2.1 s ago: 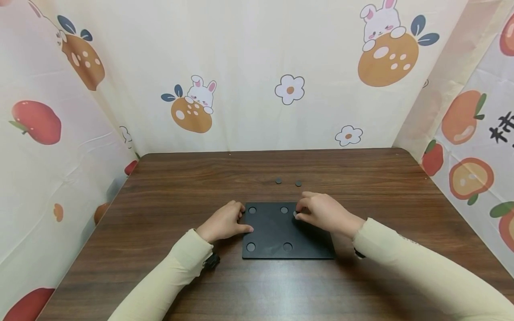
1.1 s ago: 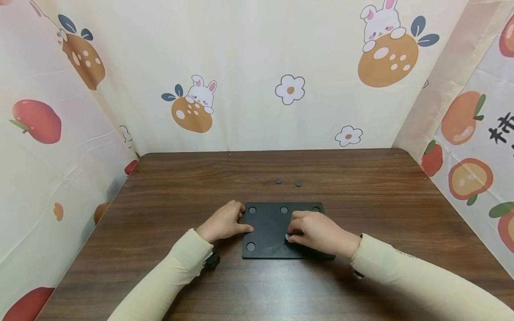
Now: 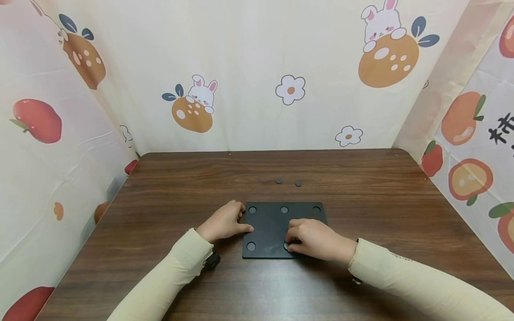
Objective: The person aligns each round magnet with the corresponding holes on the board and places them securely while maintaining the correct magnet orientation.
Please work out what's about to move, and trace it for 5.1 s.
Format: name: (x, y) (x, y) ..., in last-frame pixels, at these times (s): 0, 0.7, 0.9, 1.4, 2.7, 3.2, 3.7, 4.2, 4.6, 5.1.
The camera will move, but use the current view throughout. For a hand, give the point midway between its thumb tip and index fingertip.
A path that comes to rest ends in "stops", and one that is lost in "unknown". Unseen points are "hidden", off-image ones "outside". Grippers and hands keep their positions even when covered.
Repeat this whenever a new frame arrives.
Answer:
right hand: (288, 251) (288, 250) (288, 250) (289, 229) (296, 178) (298, 179) (300, 182) stops

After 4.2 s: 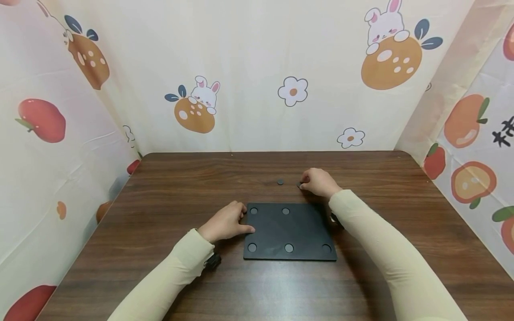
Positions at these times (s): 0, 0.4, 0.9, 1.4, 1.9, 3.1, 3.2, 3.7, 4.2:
small round gray magnet: (300, 185) (300, 184) (300, 185) (303, 186) (305, 189) (315, 205) (316, 206) (317, 210) (317, 210)
right hand: (302, 185) (302, 186) (302, 186) (304, 186) (308, 191) (319, 208) (319, 209) stops

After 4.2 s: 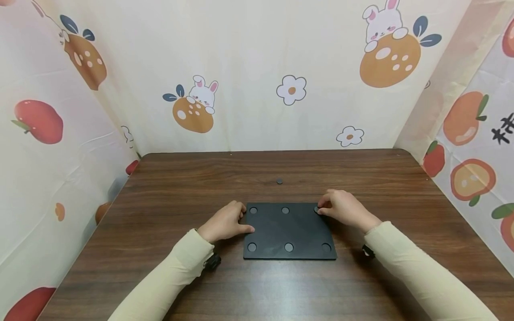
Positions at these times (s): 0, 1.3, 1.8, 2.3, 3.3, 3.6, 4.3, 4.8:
right hand: (320, 212) (312, 200) (304, 186) (293, 177) (282, 176) (280, 177) (278, 180) (279, 182)

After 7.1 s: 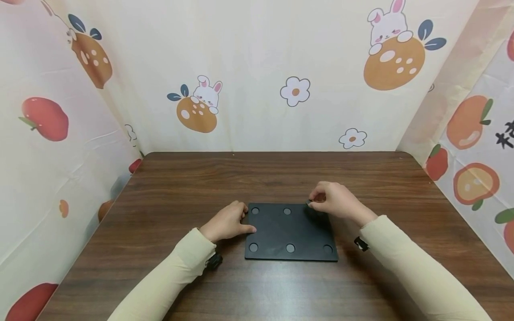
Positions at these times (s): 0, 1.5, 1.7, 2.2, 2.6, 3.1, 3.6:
small round gray magnet: (308, 202) (329, 241) (329, 245) (328, 248) stops
right hand: (311, 205) (331, 246) (332, 250) stops

